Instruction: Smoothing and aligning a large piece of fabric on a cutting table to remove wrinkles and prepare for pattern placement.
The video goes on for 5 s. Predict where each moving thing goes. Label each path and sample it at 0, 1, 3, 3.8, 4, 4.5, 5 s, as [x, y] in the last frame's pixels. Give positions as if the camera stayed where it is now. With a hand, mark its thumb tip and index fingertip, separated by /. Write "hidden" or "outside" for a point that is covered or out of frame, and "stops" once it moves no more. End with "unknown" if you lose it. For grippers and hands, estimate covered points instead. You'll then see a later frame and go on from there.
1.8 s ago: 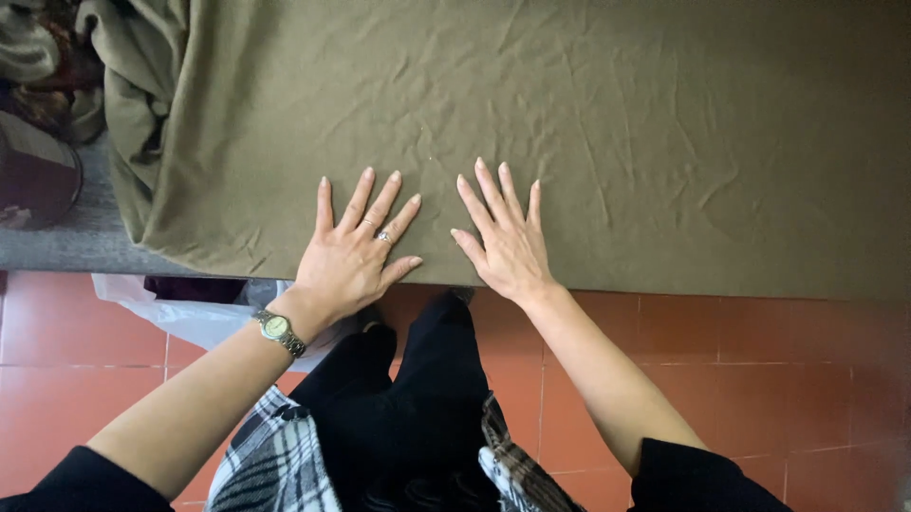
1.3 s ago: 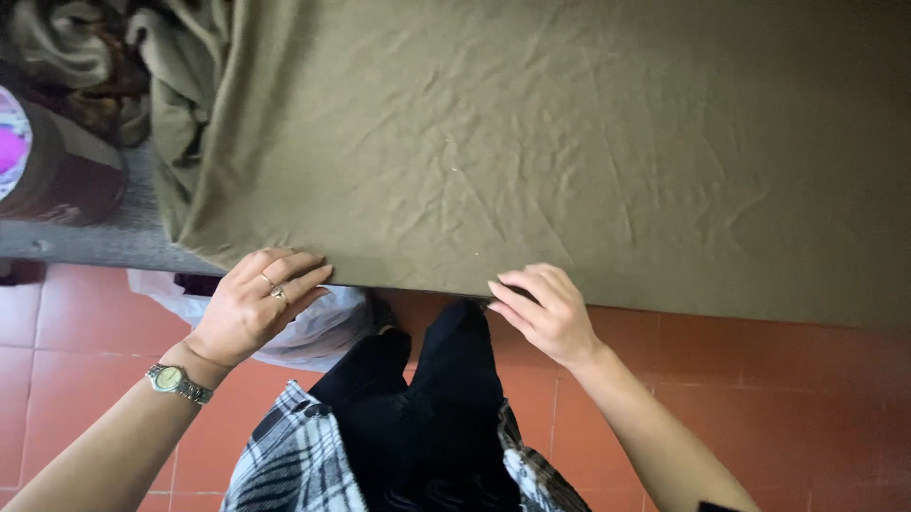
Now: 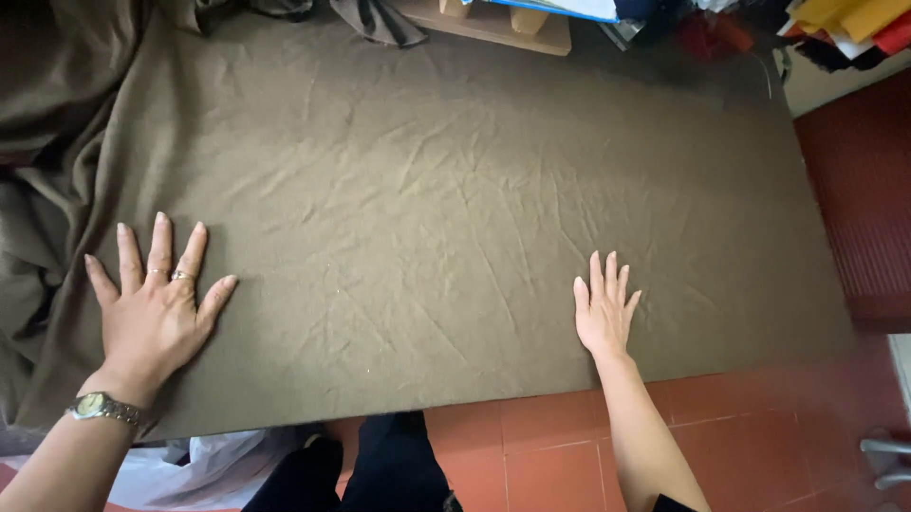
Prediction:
large olive-green fabric: [448, 220] [468, 198] [544, 201] [618, 219] [620, 225] [594, 237] [620, 219]
left hand: [234, 285]/[201, 229] [248, 159]/[215, 120] [380, 234]/[368, 192] [531, 260]/[523, 222] [520, 271]/[507, 231] [548, 283]/[521, 244] [524, 281]/[513, 240]
right hand: [581, 283]/[598, 257] [598, 210]/[610, 188] [725, 203]/[725, 188] [808, 272]/[811, 255] [811, 277]/[819, 256] [804, 279]/[806, 261] [828, 279]/[828, 268]

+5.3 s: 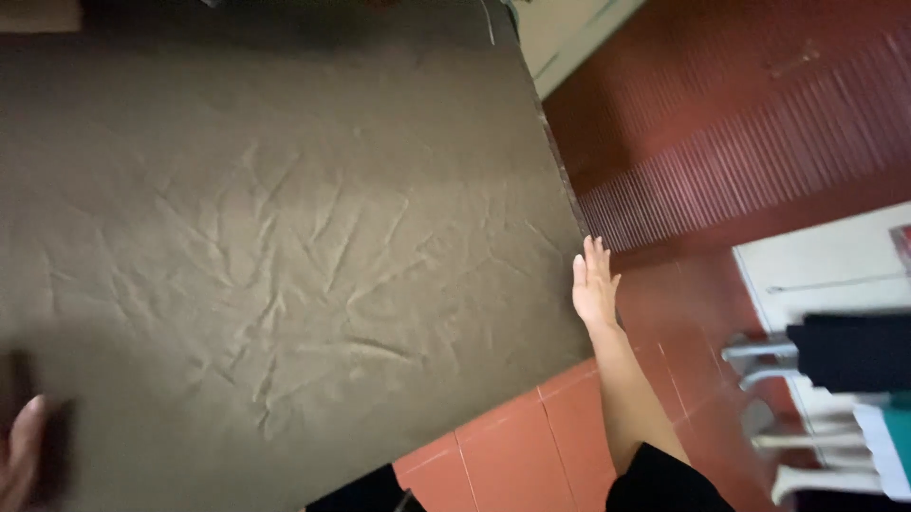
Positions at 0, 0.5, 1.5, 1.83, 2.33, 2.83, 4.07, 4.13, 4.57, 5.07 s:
large olive-green fabric: [263, 249] [291, 234] [332, 204] [339, 206] [380, 219] [349, 265] [448, 292] [451, 296] [478, 310] [466, 315]
left hand: [39, 400]/[15, 363] [141, 225]/[87, 179] [214, 119]/[179, 78] [212, 121]/[176, 81] [247, 211]/[240, 157] unknown
right hand: [581, 258]/[589, 238] [528, 160]/[532, 137] [494, 92]/[493, 70] [506, 87]/[507, 68] [586, 203]/[590, 185] [559, 263]/[561, 236] [594, 284]/[593, 258] [604, 285]/[602, 261] [622, 355]/[625, 349] [628, 354]/[629, 346]

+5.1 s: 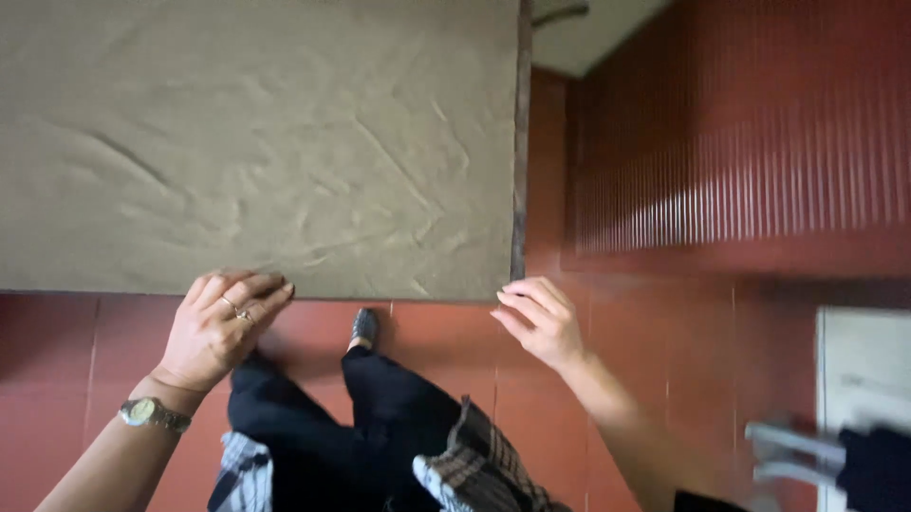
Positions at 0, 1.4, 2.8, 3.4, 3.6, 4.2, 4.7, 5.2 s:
large olive-green fabric: [242, 142] [190, 118] [273, 106] [277, 114] [281, 116] [284, 111] [265, 118] [279, 108]
right hand: [498, 306]/[503, 296] outside outside outside outside outside outside outside

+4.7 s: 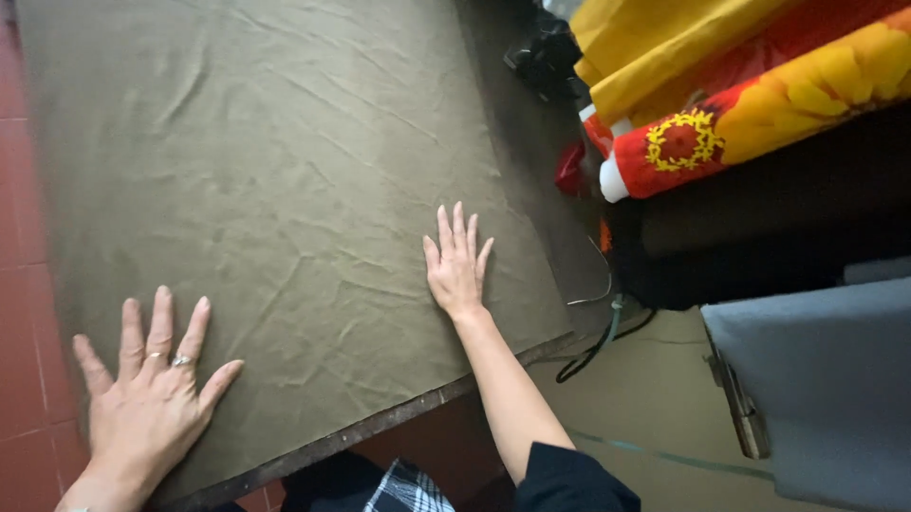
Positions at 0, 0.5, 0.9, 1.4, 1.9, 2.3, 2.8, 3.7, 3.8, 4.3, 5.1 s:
large olive-green fabric: [278, 192] [277, 197] [272, 208] [254, 226] [254, 226] [205, 198] [186, 220] [184, 207] [185, 213] [184, 216] [176, 213]
left hand: [237, 371]/[204, 303] [208, 376]/[168, 310] outside outside [130, 211]/[161, 163] [116, 303]/[152, 297] [52, 320]/[67, 329] [55, 309]/[63, 321] [58, 309]/[63, 320] stops
right hand: [428, 241]/[444, 209] [535, 294]/[556, 275] [453, 305]/[472, 275] [465, 358]/[490, 339] [405, 379]/[429, 356] [264, 445]/[275, 425] outside/[105, 505] stops

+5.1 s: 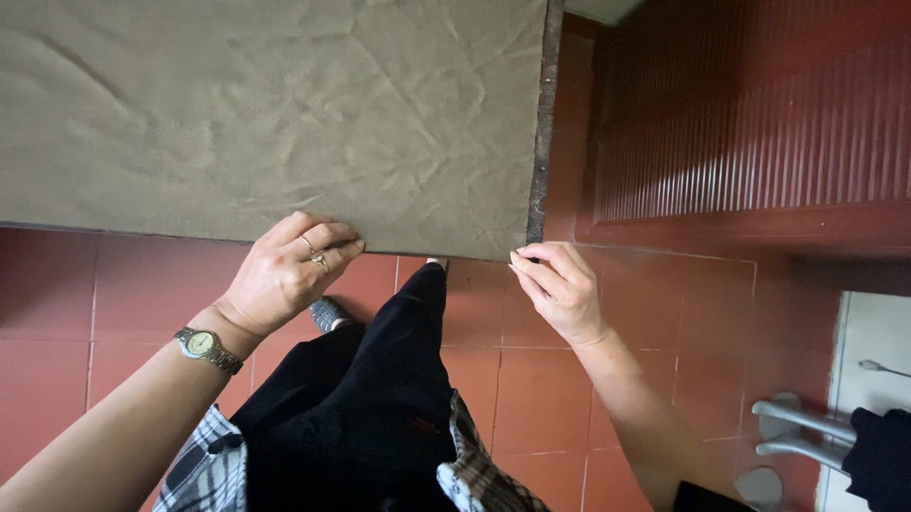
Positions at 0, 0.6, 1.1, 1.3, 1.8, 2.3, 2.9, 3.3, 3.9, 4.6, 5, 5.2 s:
large olive-green fabric: [270, 114] [241, 111] [267, 101] [267, 105] [271, 111] [271, 112] [258, 113] [243, 107] [195, 99] [164, 97] [132, 93] [122, 96]
left hand: [352, 245]/[357, 251] [349, 246]/[356, 251] [349, 247]/[355, 252] [350, 246]/[355, 253] [353, 245]/[356, 253] [353, 245]/[356, 253] [351, 247]/[356, 252] [350, 248]/[356, 253] [348, 251]/[355, 254] [248, 249]/[252, 229] [205, 247]/[222, 240] [192, 247]/[209, 241]
right hand: [517, 260]/[511, 259] [487, 252]/[490, 250] [530, 249]/[535, 250] [498, 260]/[496, 249] [511, 262]/[507, 259] [519, 264]/[519, 263] [450, 257]/[446, 249] [457, 257]/[448, 253] [439, 266]/[439, 259] [385, 252]/[378, 248] stops

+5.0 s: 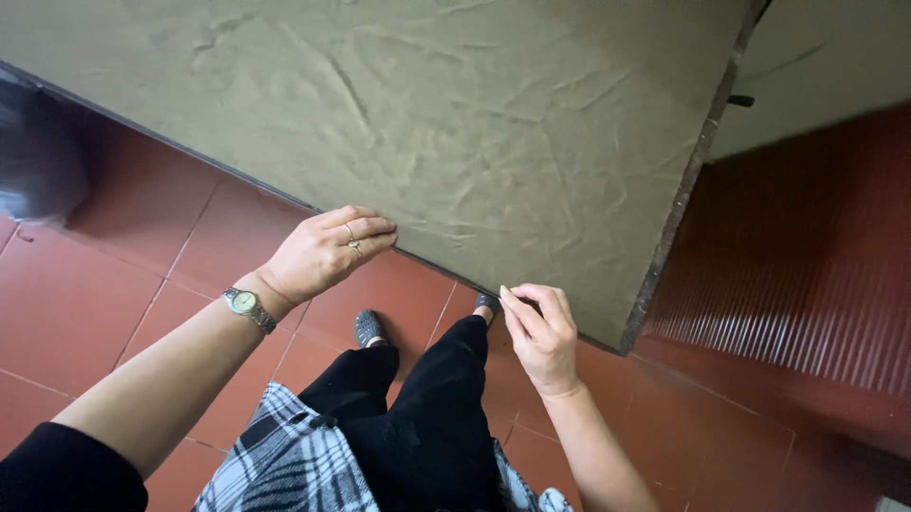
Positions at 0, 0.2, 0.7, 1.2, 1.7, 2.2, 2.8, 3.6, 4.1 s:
large olive-green fabric: [399, 121] [394, 121] [392, 128] [357, 92] [305, 16] [270, 11] outside outside outside
left hand: [384, 244]/[391, 242] [377, 241]/[383, 239] [378, 238]/[382, 237] [244, 177]/[243, 155] [231, 151]/[239, 144] [183, 149]/[206, 151] [29, 67]/[73, 54] outside outside
right hand: [505, 297]/[502, 291] [505, 298]/[502, 291] [443, 268]/[440, 263] [441, 271]/[437, 263] [342, 216]/[341, 193] [324, 213]/[311, 202] [253, 185]/[251, 163] [169, 140]/[162, 120] [94, 95]/[77, 81]

